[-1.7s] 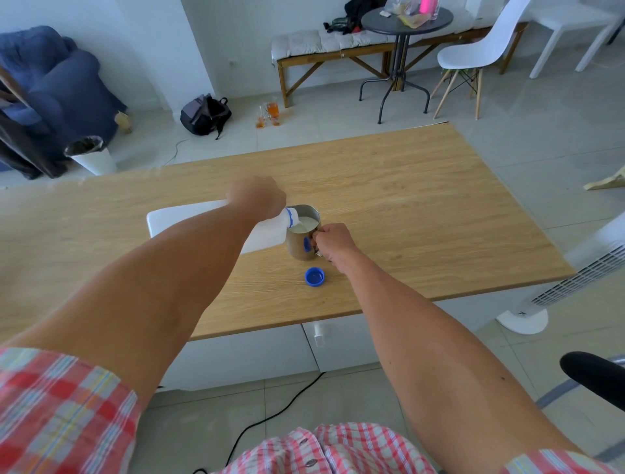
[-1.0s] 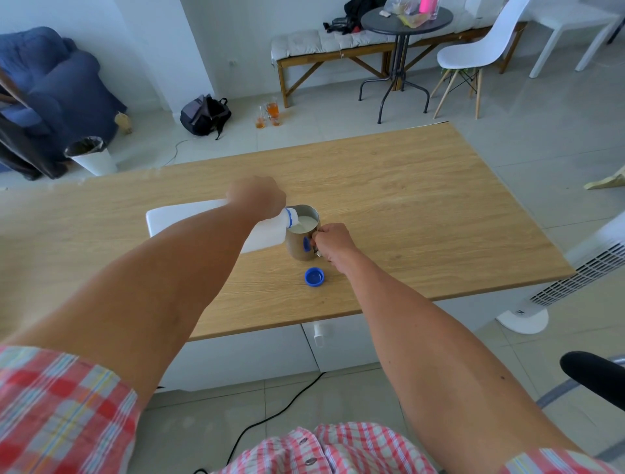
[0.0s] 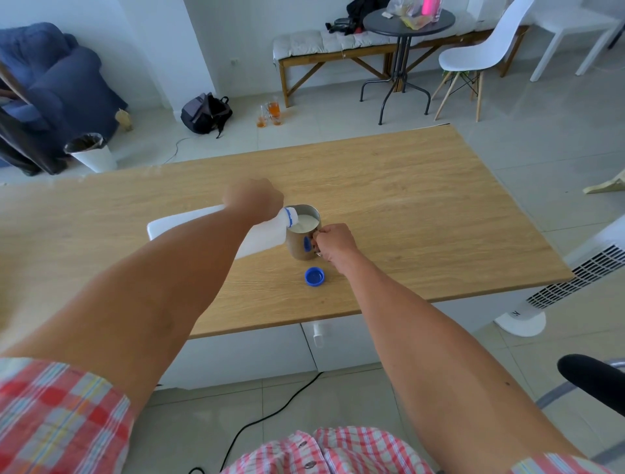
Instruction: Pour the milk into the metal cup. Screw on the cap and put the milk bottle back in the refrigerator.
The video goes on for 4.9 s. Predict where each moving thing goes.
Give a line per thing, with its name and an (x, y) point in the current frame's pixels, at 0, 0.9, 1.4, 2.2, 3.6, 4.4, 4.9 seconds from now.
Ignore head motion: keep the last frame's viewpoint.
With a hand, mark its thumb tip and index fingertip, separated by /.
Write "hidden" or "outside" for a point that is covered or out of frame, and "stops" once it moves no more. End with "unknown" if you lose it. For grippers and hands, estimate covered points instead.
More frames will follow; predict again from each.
white plastic milk bottle: (219, 234) (236, 243) (234, 243) (235, 240) (219, 242) (184, 268) outside
blue bottle cap: (314, 277) (312, 277) (246, 195) (210, 195) (203, 187) (144, 218) outside
left hand: (267, 195)/(262, 207) (199, 215)/(207, 232) (197, 230)/(213, 248) (196, 225)/(212, 245) (189, 219)/(185, 241) (124, 267)/(138, 290) outside
right hand: (320, 237)/(314, 246) (302, 283)/(310, 279) (239, 213)/(243, 192) (205, 210)/(223, 188) (266, 238)/(259, 246) (202, 255)/(193, 273) outside/(16, 472)

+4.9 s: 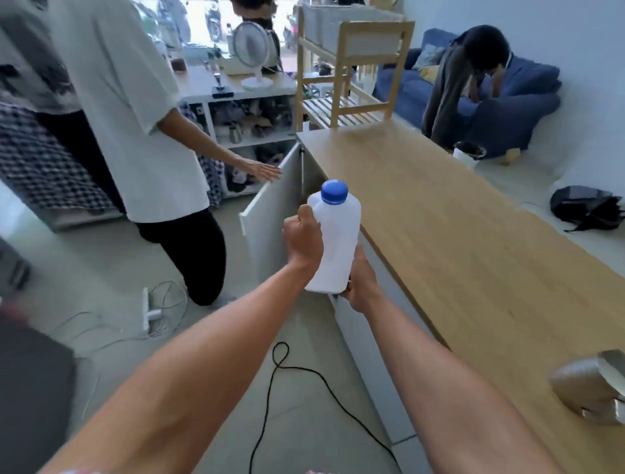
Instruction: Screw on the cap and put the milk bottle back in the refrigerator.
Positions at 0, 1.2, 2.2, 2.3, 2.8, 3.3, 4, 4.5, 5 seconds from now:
white plastic milk bottle: (333, 242) outside outside outside outside outside outside outside outside
blue bottle cap: (334, 192) outside outside outside outside outside outside outside outside
left hand: (307, 210)/(313, 231) outside outside outside outside outside outside outside outside
right hand: (344, 237)/(330, 249) outside outside outside outside outside outside outside outside

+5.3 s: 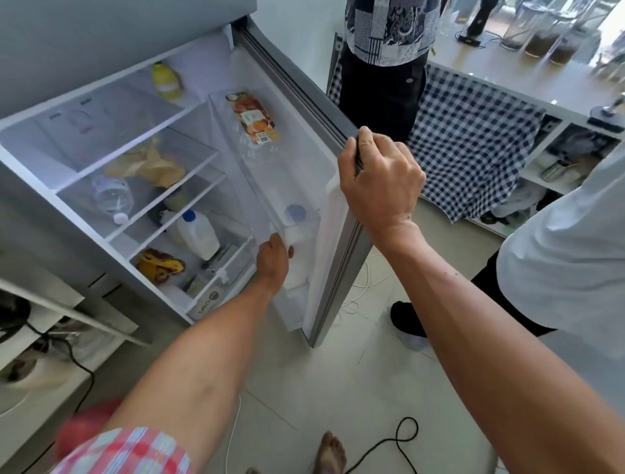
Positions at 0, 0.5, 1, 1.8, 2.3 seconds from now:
white plastic milk bottle: (297, 248) (275, 260) hidden hidden hidden
blue bottle cap: (295, 213) (274, 219) hidden hidden hidden
grey lower refrigerator door: (303, 191) (285, 212) (203, 246) (219, 204) (225, 196)
left hand: (275, 239)/(289, 250) (228, 214)/(244, 222) (140, 210)/(159, 199) (6, 181)/outside (99, 173)/(42, 146)
right hand: (358, 136)/(367, 130) (328, 156)/(337, 152) (166, 172)/(182, 176) (140, 161)/(138, 124) (153, 154)/(114, 107)

